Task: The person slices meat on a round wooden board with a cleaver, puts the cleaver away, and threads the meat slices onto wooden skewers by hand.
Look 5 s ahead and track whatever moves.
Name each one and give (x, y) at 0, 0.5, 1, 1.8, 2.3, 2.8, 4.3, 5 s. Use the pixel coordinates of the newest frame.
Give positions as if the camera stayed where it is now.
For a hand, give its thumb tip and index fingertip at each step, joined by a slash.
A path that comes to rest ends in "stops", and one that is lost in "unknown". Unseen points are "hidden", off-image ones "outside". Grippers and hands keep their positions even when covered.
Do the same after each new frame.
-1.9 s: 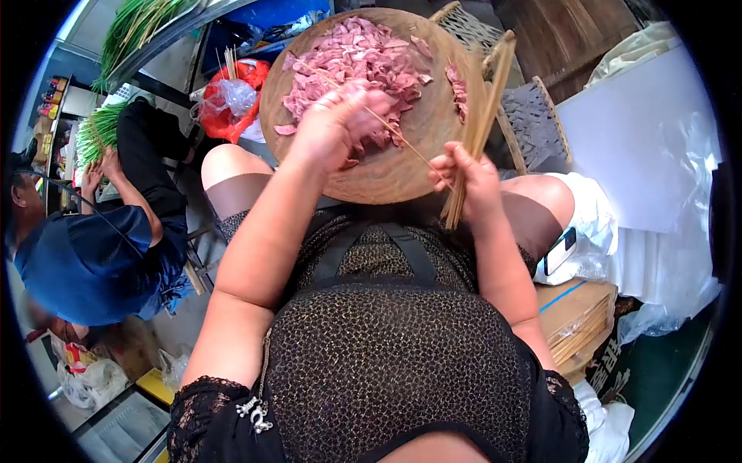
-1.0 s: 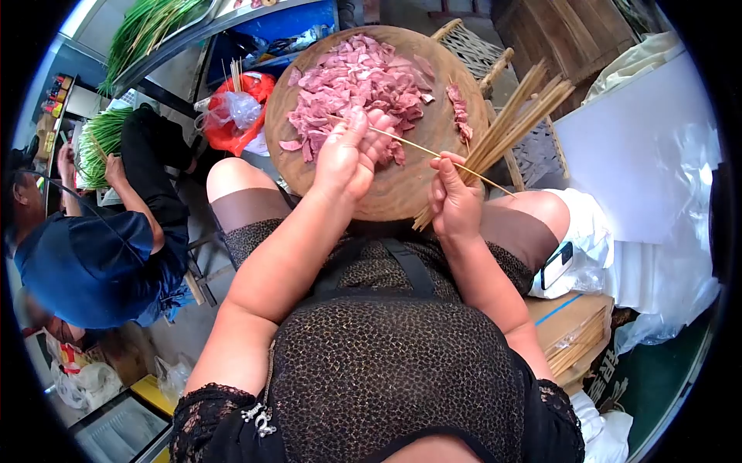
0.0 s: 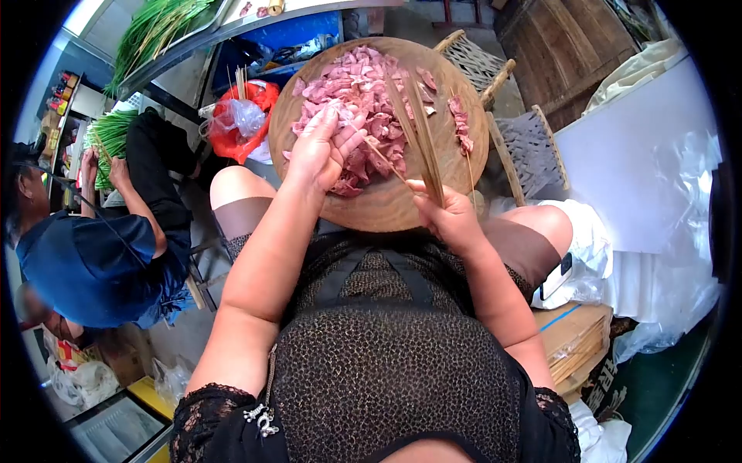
bundle of wooden skewers: (423, 145) (432, 155) (433, 157) (437, 161) (454, 152) (446, 157) (429, 164) (433, 161)
single wooden skewer: (394, 170) (391, 165) (392, 167) (399, 173) (416, 165) (404, 162) (392, 178) (390, 173)
fat-streaked meat slice: (343, 112) (338, 113) (348, 122) (367, 133) (419, 172) (412, 175) (401, 188) (401, 186)
pink meat slice: hidden hidden hidden hidden hidden (347, 134) (340, 118) (349, 120)
left hand: (329, 109)/(340, 104) (325, 110)/(336, 106) (338, 117)/(348, 111) (361, 127)/(371, 125) (400, 169)/(399, 157) (351, 121)/(354, 121) (346, 119)/(343, 113) (337, 111)/(355, 110)
right hand: (418, 200)/(409, 188) (423, 205)/(414, 194) (431, 209)/(423, 199) (426, 211)/(418, 200) (434, 199)/(429, 188) (430, 202)/(424, 192) (420, 212)/(412, 202) (419, 211)/(413, 201)

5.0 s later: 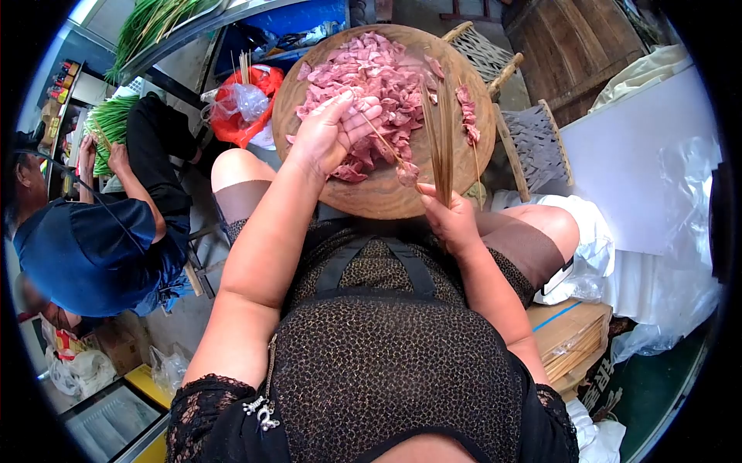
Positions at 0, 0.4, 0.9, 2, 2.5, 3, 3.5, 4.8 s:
bundle of wooden skewers: (441, 148) (436, 149) (443, 149) (452, 150) (422, 160) (434, 153) (448, 149) (454, 148)
pink meat slice: (356, 103) (357, 101) (364, 98) (370, 94) (389, 126) (404, 153) stops
pale fatty meat slice: hidden hidden hidden hidden (356, 103) (357, 102) (365, 103) (374, 116)
left hand: (344, 94)/(363, 94) (350, 95)/(361, 95) (354, 92)/(369, 89) (359, 88)/(375, 88) (342, 88)/(358, 87) (353, 92)/(367, 96) (358, 89)/(375, 98) (364, 95)/(376, 89)

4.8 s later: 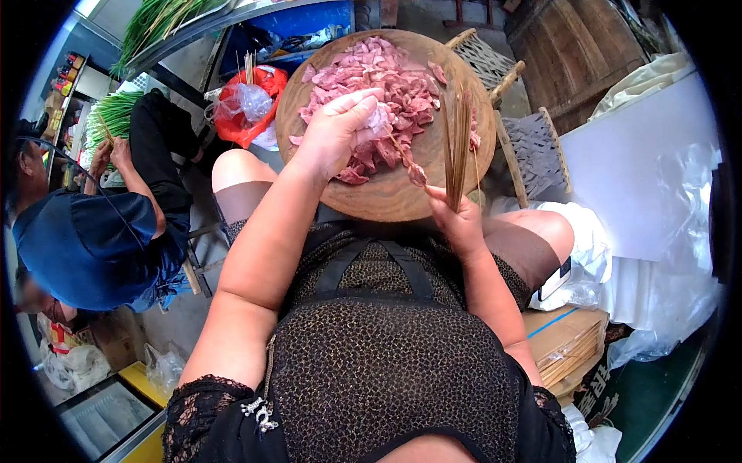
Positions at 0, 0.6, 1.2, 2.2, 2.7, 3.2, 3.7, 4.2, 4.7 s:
bundle of wooden skewers: (456, 153) (459, 148) (486, 147) (442, 147) stops
single wooden skewer: (412, 167) (413, 165) (445, 156) (403, 166) (405, 167) (408, 168) (411, 169) stops
fat-streaked meat slice: (416, 175) (416, 169) (444, 150) (405, 169) (408, 171) (411, 171) (412, 171) (404, 159) hidden
pink meat slice: (406, 156) (409, 158) (440, 135) (397, 157) (400, 158) (403, 160) (405, 158) hidden hidden
pale fatty meat slice: (378, 119) (393, 127) (437, 119) (390, 145) (393, 146) (397, 148) (398, 147) (394, 141) hidden
pink meat slice: hidden hidden hidden (346, 101) (356, 107) (363, 106) (383, 121) (388, 125) hidden
left hand: (369, 98)/(380, 93) (390, 107)/(400, 104) (380, 135)/(385, 130) (340, 90)/(349, 90) (358, 99)/(364, 102) (355, 98)/(368, 95) (374, 112)/(386, 115) (382, 108)/(395, 104) (390, 113)/(399, 112)
right hand: (432, 201)/(427, 189) (428, 195)/(422, 183) (452, 176)/(447, 169) (422, 194)/(417, 188) (424, 195)/(419, 188) (427, 194)/(421, 188) (427, 194)/(422, 188) (427, 192)/(421, 186) (419, 194)/(413, 187)

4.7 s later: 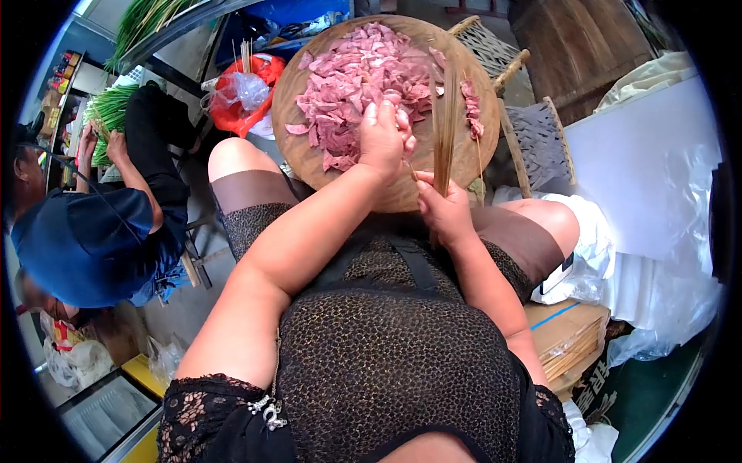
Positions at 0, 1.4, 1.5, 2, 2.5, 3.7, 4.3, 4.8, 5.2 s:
bundle of wooden skewers: (444, 139) (458, 142) (458, 142) (423, 143) (423, 142) (444, 143) (496, 143) (499, 158) (421, 135)
single wooden skewer: (408, 163) (418, 157) (417, 157) (388, 171) (390, 168) (406, 167) (466, 144) (451, 148) (451, 148)
fat-streaked meat slice: hidden (418, 152) (417, 152) (389, 169) (392, 169) (407, 164) (466, 134) (454, 134) (454, 134)
pale fatty meat slice: hidden (408, 137) (406, 137) (375, 155) (378, 152) (396, 146) (462, 120) stops
pink meat slice: hidden (312, 134) (313, 132) (316, 99) (322, 98) (374, 122) (463, 100) stops
pink meat slice: hidden hidden hidden hidden hidden hidden hidden (353, 165) (332, 122)
left hand: (389, 100)/(398, 99) (304, 128)/(296, 118) (315, 139)/(305, 136) (313, 103)/(316, 92) (313, 94)/(324, 87) (360, 107)/(372, 111) (338, 89)/(346, 81) (342, 173)/(345, 163) (339, 114)/(341, 113)
right hand: (419, 184)/(413, 177) (431, 176)/(425, 167) (430, 176)/(424, 168) (408, 189)/(401, 181) (412, 190)/(404, 183) (422, 187)/(416, 180) (471, 160)/(469, 150) (467, 175)/(459, 163) (418, 190)/(411, 186)

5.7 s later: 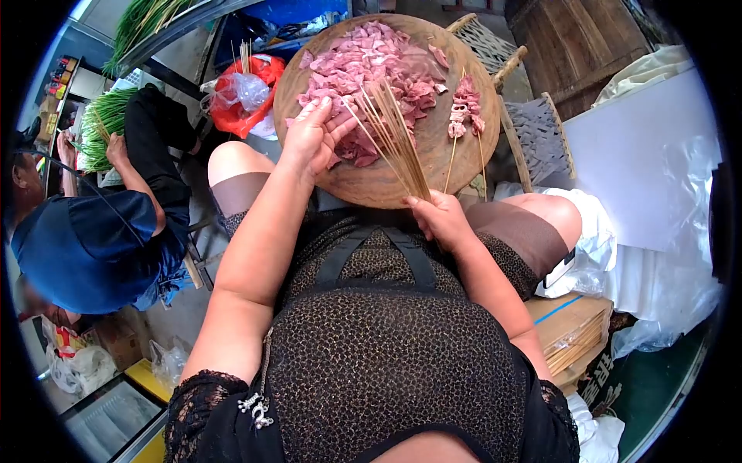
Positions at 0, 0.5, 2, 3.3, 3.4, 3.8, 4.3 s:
bundle of wooden skewers: (398, 148) (416, 147) (423, 142) (424, 141) (425, 142) (426, 143) (434, 140)
single wooden skewer: (380, 153) (382, 158) (388, 155) (392, 153) (394, 152) (396, 152) (397, 140)
pink meat slice: (332, 109) (339, 106) (342, 106) (356, 113) (362, 114) (376, 122) (403, 143)
left hand: (325, 100)/(336, 97) (327, 98)/(332, 94) (330, 91)/(342, 90) (348, 101)/(363, 99) (351, 103)/(367, 100) (368, 113)/(381, 111) (392, 132)/(406, 135)
right hand: (412, 198)/(406, 202) (415, 198)/(411, 191) (424, 194)/(420, 188) stops

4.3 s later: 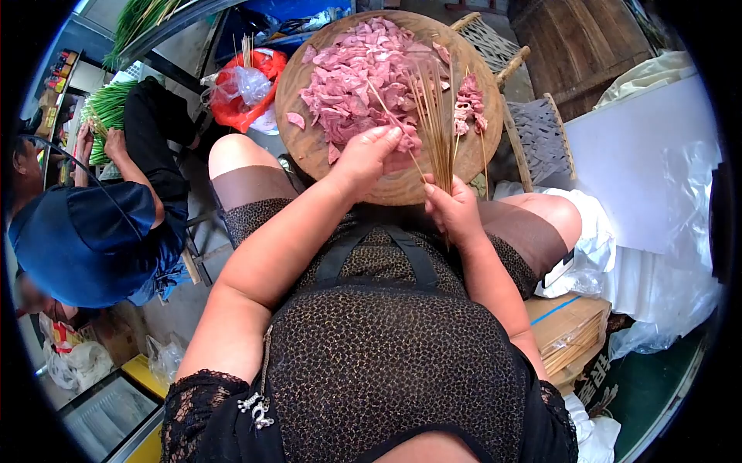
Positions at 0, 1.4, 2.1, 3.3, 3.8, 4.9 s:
bundle of wooden skewers: (438, 137) (427, 137) (426, 138) (449, 134) (421, 135) (423, 137)
single wooden skewer: (401, 137) (388, 141) (388, 143) (412, 130) (384, 142) (391, 145)
pink meat slice: (407, 139) (403, 164) (401, 166) (421, 153) (399, 166) (404, 167)
pink meat slice: hidden (340, 91) (351, 94) (407, 120) (377, 135) (388, 138)
pink meat slice: hidden hidden hidden (355, 107) (336, 83) (356, 96)
left hand: (396, 128)/(410, 132) (334, 89)/(340, 84) (343, 87)/(352, 87) (350, 116)/(350, 105) (340, 84)/(348, 84) (350, 90)/(360, 91)

